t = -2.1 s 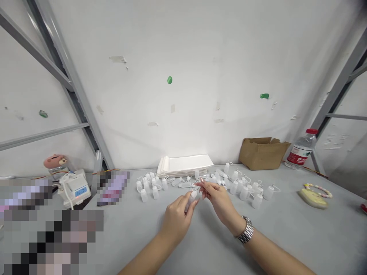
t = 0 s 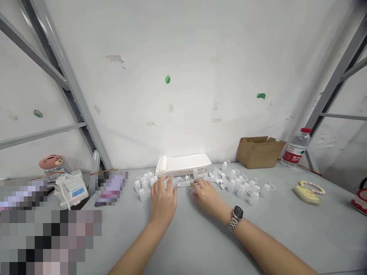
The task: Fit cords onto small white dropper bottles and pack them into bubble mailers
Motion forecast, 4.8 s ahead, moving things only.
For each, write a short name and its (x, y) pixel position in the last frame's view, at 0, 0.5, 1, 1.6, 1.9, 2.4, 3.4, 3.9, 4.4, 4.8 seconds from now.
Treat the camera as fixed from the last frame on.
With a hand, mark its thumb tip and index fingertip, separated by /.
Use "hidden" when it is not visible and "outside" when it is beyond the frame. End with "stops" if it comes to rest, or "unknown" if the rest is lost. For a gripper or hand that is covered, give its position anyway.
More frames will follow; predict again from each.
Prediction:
small white dropper bottle with cord: hidden (158, 197) hidden hidden hidden hidden (150, 197) stops
small white dropper bottle: (183, 184) (183, 184) (183, 190) hidden hidden hidden hidden (178, 187) (179, 187) (171, 188)
left hand: (174, 186)/(173, 176) (182, 195)/(181, 192) (160, 197)/(164, 196) (166, 197)/(171, 186) (164, 195)/(170, 189) (178, 188)/(181, 177) (180, 193)/(179, 188) (181, 187)/(181, 185) (183, 186)/(184, 181) (175, 180)/(175, 180)
right hand: (196, 191)/(191, 186) (190, 192)/(184, 185) (189, 193)/(188, 189) (181, 199)/(173, 191) (173, 198)/(170, 195) (163, 189)/(158, 191) (186, 190)/(183, 189) (188, 184)/(189, 185) (190, 185)/(186, 189) (193, 192)/(195, 188)

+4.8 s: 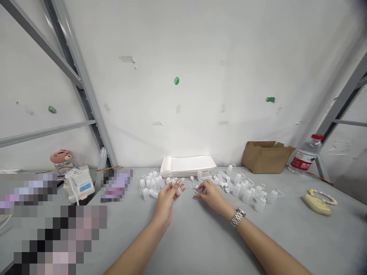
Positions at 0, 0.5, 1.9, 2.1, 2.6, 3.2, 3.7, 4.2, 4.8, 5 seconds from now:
small white dropper bottle: (177, 189) (179, 189) (182, 189) (182, 189) (188, 195) (189, 197) (190, 196) (189, 194) (183, 189) (183, 188)
left hand: (180, 181)/(180, 181) (184, 184)/(185, 184) (189, 189)/(185, 184) (189, 190)/(185, 186) (193, 196)/(192, 192) (196, 197)/(185, 181) (196, 196)/(182, 177) (192, 196)/(193, 185) (187, 189)/(184, 181) (188, 189)/(185, 183)
right hand: (197, 194)/(198, 190) (200, 183)/(202, 187) (199, 181)/(199, 185) (199, 181)/(199, 185) (195, 187)/(190, 186) (192, 192)/(190, 194) (194, 190)/(191, 191) (197, 186)/(193, 186) (228, 187)/(223, 191) (226, 189)/(221, 191)

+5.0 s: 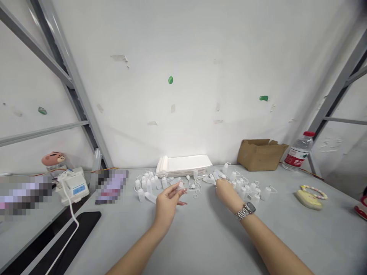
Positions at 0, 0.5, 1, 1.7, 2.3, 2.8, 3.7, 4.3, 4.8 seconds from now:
small white dropper bottle: (179, 188) (181, 191) (185, 195) stops
white cap with thin cord: hidden (201, 181) (194, 185) (193, 189) (194, 194) (193, 196) (194, 200) (195, 196) (194, 201)
left hand: (184, 188)/(181, 182) (186, 190)/(184, 187) (189, 195)/(189, 191) (190, 195)/(182, 184) (189, 199)/(185, 184) (189, 200)/(184, 183) (186, 199)/(186, 183) (186, 199)/(185, 183) (183, 199)/(184, 185)
right hand: (222, 187)/(217, 190) (203, 181)/(200, 179) (195, 185)/(193, 182) (194, 189)/(192, 187) (195, 193)/(192, 191) (195, 192)/(190, 194) (192, 191)/(196, 197) (193, 186)/(193, 191) (191, 190)/(191, 194)

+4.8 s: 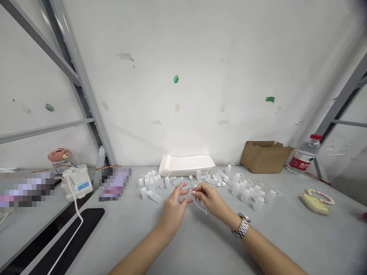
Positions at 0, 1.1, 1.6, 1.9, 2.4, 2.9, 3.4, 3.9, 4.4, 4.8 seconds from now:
white cap with thin cord: (197, 202) (194, 188) (194, 187) (194, 187) (196, 190) (196, 190) (196, 190) (196, 191) (196, 194) (195, 187)
left hand: (186, 199)/(187, 185) (191, 192)/(190, 185) (191, 193)/(190, 185) (191, 192)/(189, 184) (194, 196)/(196, 188) (195, 197)/(195, 189) (195, 197)/(195, 189) (194, 198)/(196, 190) (194, 199)/(196, 192) (191, 193)/(192, 186)
right hand: (194, 190)/(194, 194) (199, 184)/(194, 185) (199, 184)/(196, 186) (202, 181)/(199, 182) (202, 184)/(198, 183) (201, 184)/(198, 184) (200, 184)/(197, 185) (200, 184)/(196, 186) (197, 187)/(195, 191) (203, 179)/(198, 179)

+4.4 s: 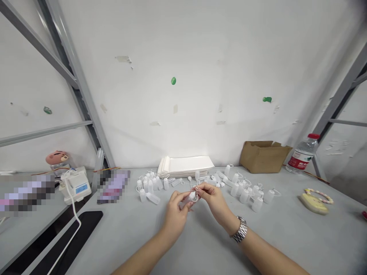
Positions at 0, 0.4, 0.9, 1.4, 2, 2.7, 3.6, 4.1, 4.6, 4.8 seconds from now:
small white dropper bottle: (189, 198) (186, 193) (189, 194) (173, 194) (161, 192) stops
small white dropper bottle: (177, 183) (177, 183) (177, 183) (177, 183) (177, 183) hidden (180, 193) (180, 191) (187, 196) (187, 196)
white cap with thin cord: (194, 195) (194, 188) (195, 191) (176, 187) (163, 187) stops
left hand: (193, 201)/(195, 193) (190, 194)/(190, 187) (192, 197)/(193, 189) (200, 221)/(207, 208) (200, 222)/(207, 210) (181, 201)/(189, 184) (188, 190)/(186, 190) (188, 187)/(183, 186) (194, 195)/(183, 181) (194, 195)/(184, 181)
right hand: (195, 188)/(194, 193) (201, 180)/(196, 180) (197, 185)/(197, 190) (176, 184)/(177, 187) (182, 178)/(178, 177) (185, 192)/(183, 191) (198, 192)/(199, 195) (205, 177)/(205, 178) (194, 186)/(194, 190) (193, 186)/(194, 190)

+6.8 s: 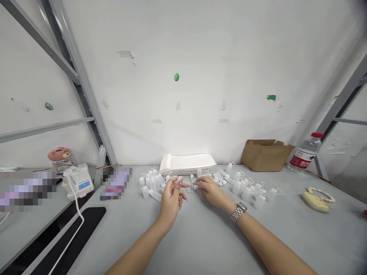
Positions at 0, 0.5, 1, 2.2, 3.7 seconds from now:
small white dropper bottle: (178, 184) (179, 184) (188, 189) (192, 200) (189, 196)
white cap with thin cord: hidden (200, 181) (199, 182) (203, 202) (198, 202)
left hand: (181, 179)/(183, 180) (181, 180)/(183, 178) (191, 187)/(193, 186) (193, 192)/(196, 187) (190, 187)/(191, 184)
right hand: (201, 186)/(194, 185) (201, 184)/(195, 182) (200, 181)/(196, 178) (199, 192)/(197, 193) (196, 190)/(198, 196)

